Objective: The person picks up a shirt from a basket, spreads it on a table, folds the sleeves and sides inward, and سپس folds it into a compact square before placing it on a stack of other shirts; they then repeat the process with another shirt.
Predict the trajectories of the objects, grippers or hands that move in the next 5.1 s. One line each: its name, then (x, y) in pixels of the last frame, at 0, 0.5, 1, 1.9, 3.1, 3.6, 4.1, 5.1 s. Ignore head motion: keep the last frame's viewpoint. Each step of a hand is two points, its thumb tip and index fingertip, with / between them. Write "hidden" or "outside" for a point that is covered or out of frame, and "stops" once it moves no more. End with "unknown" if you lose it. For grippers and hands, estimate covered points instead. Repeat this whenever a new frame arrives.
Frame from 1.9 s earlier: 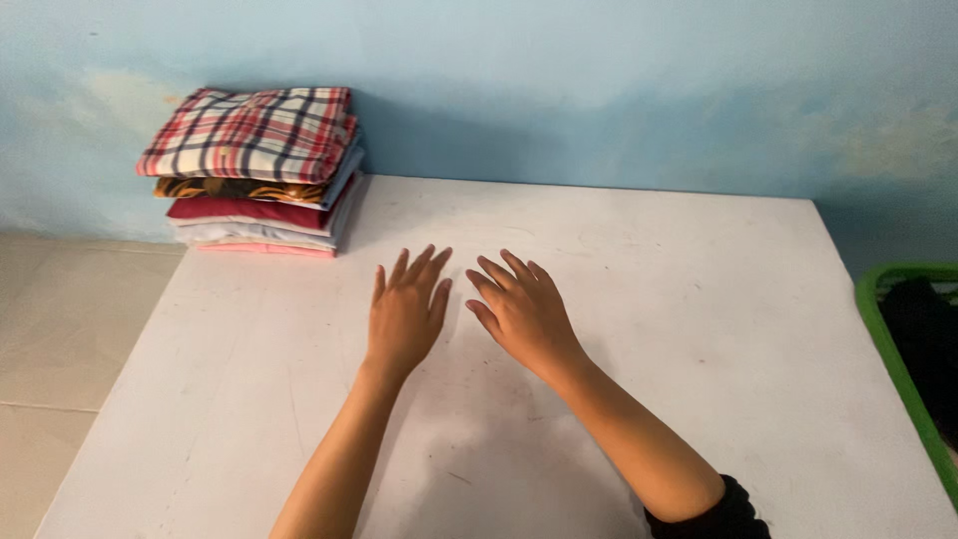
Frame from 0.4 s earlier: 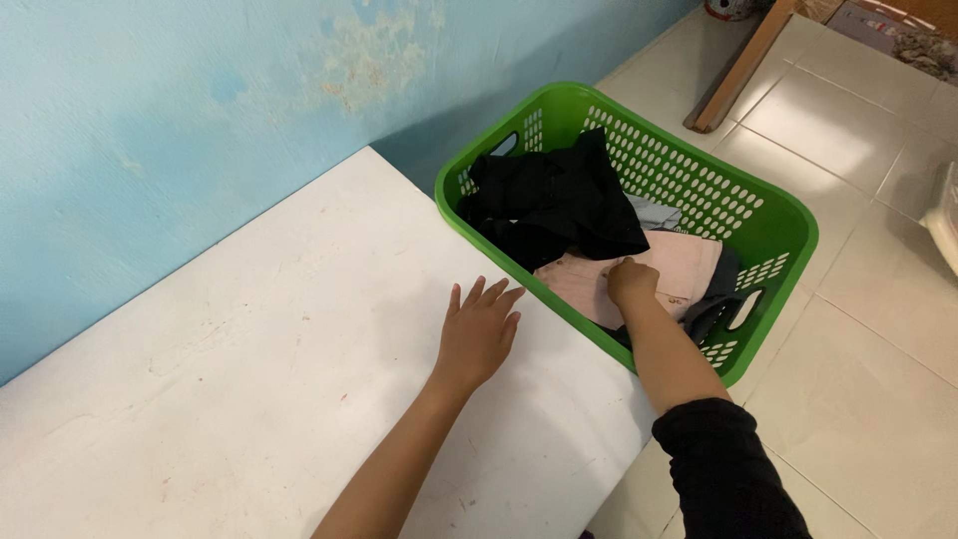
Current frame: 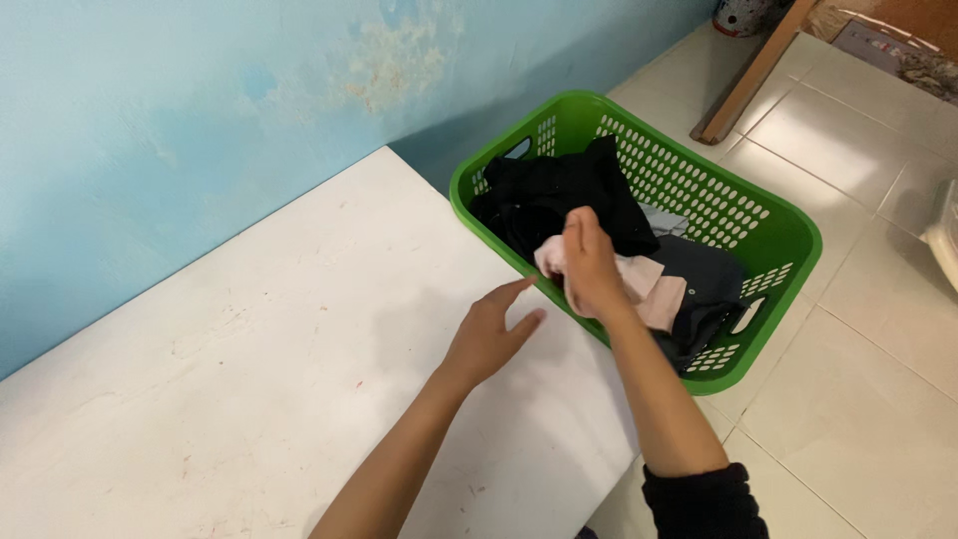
pale pink long-sleeved shirt: (623, 281) (406, 332) (421, 281) outside (125, 536) (159, 521) outside (101, 462)
left hand: (537, 315)/(531, 280) (271, 341)/(265, 326) (243, 504)/(257, 496) outside outside outside outside outside
right hand: (571, 221)/(567, 230) (430, 325)/(457, 299) (333, 325)/(364, 304) outside/(266, 510) (205, 528)/(237, 496) (249, 434)/(278, 427) (222, 279)/(210, 277) (42, 438)/(7, 441)

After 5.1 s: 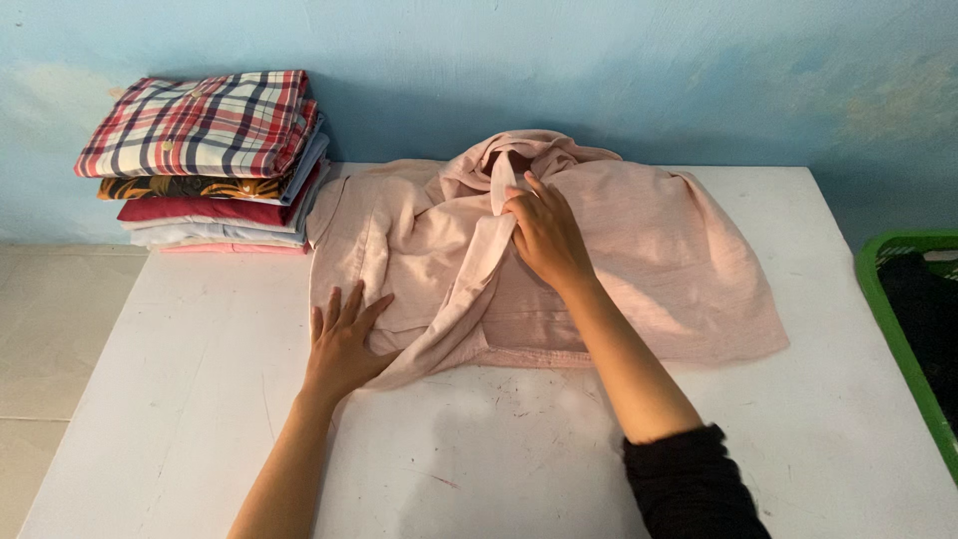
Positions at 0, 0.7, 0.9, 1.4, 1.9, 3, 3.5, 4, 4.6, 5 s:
pale pink long-sleeved shirt: (524, 262) (533, 316) (543, 391) (538, 378) (539, 349) (546, 333) (547, 339) (558, 310) (568, 320) (568, 319)
left hand: (406, 352)/(391, 294) (392, 425)/(382, 333) (359, 504)/(369, 399) (432, 229)/(430, 216) (405, 203)/(396, 192) (378, 198)/(354, 157) (419, 286)/(402, 251) (446, 310)/(427, 265) (477, 404)/(460, 330) (518, 398)/(512, 330)
right hand: (515, 220)/(509, 207) (623, 372)/(622, 349) (655, 457)/(667, 455) (620, 230)/(632, 211) (618, 233)/(630, 210) (793, 204)/(810, 181) (694, 277)/(729, 249) (664, 292)/(709, 253) (726, 395)/(750, 356) (629, 377)/(649, 328)

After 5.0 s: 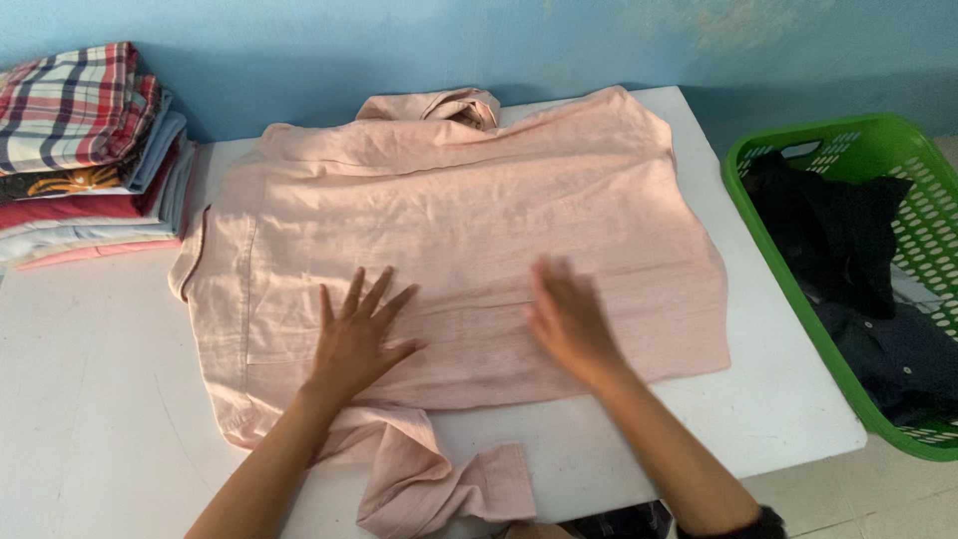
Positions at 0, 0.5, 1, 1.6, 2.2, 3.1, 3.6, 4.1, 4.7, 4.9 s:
pale pink long-sleeved shirt: (461, 266) (462, 269) (462, 273) (463, 282) (437, 232) (449, 230) (454, 255) (453, 262) (447, 258) (442, 258)
left hand: (426, 352)/(411, 287) (456, 384)/(443, 302) (446, 384)/(431, 302) (251, 345)/(256, 338) (245, 325)/(219, 297) (222, 312)/(216, 311) (187, 326)/(193, 335) (193, 321)/(186, 328) (187, 327)/(173, 335) (187, 328)/(165, 315)
right hand: (526, 311)/(538, 261) (656, 266)/(684, 236) (632, 239)/(652, 210) (395, 433)/(370, 422) (367, 207)/(365, 178) (456, 233)/(465, 210) (468, 295)/(480, 261) (427, 277)/(445, 266) (448, 275)/(474, 264) (532, 266)/(562, 270)

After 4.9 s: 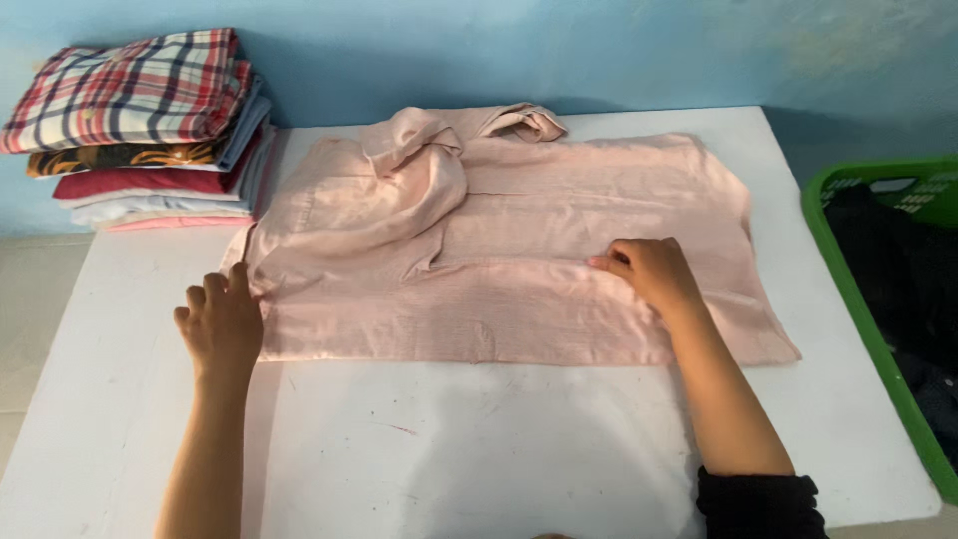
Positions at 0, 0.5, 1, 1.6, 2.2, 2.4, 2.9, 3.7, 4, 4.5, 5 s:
left hand: (261, 296)/(244, 282) (485, 264)/(475, 253) (483, 262)/(476, 252) (492, 278)/(492, 249) (492, 280)/(490, 250) (492, 280)/(492, 251) (491, 281)/(491, 252) (493, 282)/(493, 253) (494, 282)/(494, 254) (490, 280)/(490, 254) (483, 263)/(478, 258)
right hand: (588, 267)/(618, 274) (635, 285)/(645, 281) (696, 249)/(714, 246) (737, 244)/(758, 243) (659, 260)/(657, 234) (677, 240)/(676, 229) (740, 240)/(746, 242) (757, 271)/(790, 274) (756, 301)/(786, 278) (770, 293)/(816, 272) (714, 252)/(730, 254)

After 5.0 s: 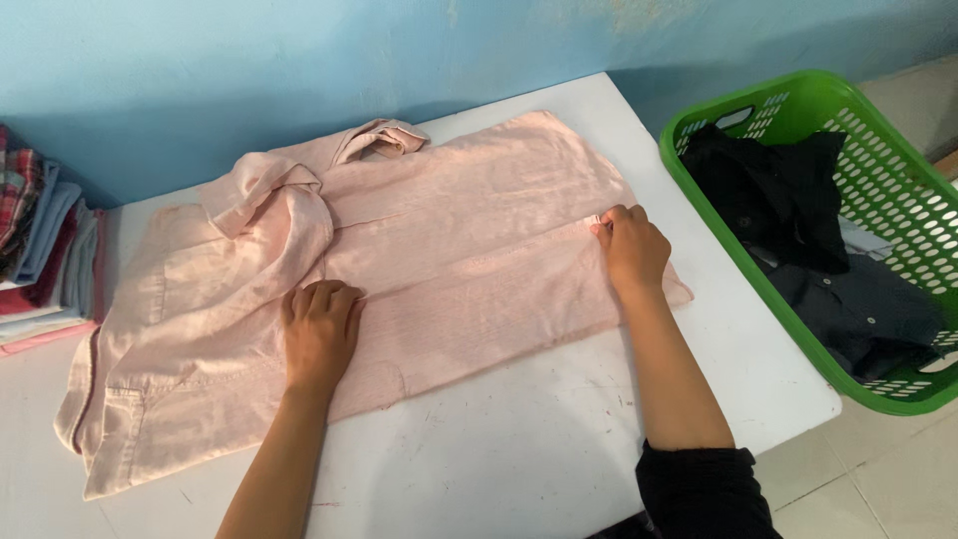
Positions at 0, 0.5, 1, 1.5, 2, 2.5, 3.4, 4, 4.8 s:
pale pink long-sleeved shirt: (389, 292) (389, 277) (388, 274) (388, 274) (384, 273) (372, 289) (371, 285) (354, 296) (369, 284)
left hand: (362, 299)/(355, 295) (413, 345)/(399, 292) (425, 366)/(399, 294) (425, 368)/(398, 297) (431, 376)/(403, 305) (205, 406)/(157, 364) (183, 403)/(143, 369) (159, 460)/(167, 445) (318, 384)/(274, 331)
right hand: (593, 226)/(608, 224) (420, 359)/(417, 298) (540, 250)/(570, 199) (547, 244)/(577, 206) (508, 265)/(539, 221) (416, 308)/(423, 253) (288, 215)/(269, 204) (393, 332)/(388, 325) (417, 226)/(422, 226)

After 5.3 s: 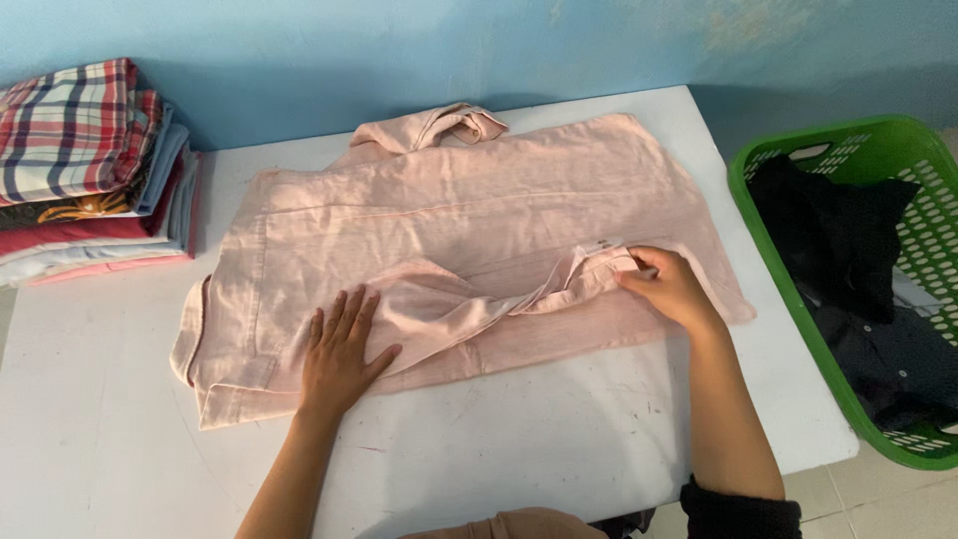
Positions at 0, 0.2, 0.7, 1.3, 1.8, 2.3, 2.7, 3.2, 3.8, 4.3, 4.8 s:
pale pink long-sleeved shirt: (464, 266) (464, 268) (471, 268) (469, 271) (468, 269) (469, 276) (475, 275) (472, 272) (470, 300) (474, 306) (481, 307)
left hand: (401, 347)/(373, 292) (402, 349)/(373, 292) (406, 352)/(376, 292) (406, 356)/(378, 293) (405, 356)/(380, 291) (406, 361)/(393, 300) (411, 362)/(397, 301) (402, 331)/(395, 289) (383, 358)/(367, 311) (286, 284)/(287, 273) (256, 241)/(241, 248)
right hand: (621, 280)/(622, 262) (645, 248)/(643, 249) (611, 273)/(612, 242) (672, 251)/(663, 266) (630, 241)/(636, 243) (632, 244)/(646, 224) (637, 250)/(650, 237) (560, 268)/(567, 250) (549, 309)/(548, 270) (510, 245)/(515, 243) (533, 177)/(522, 162)

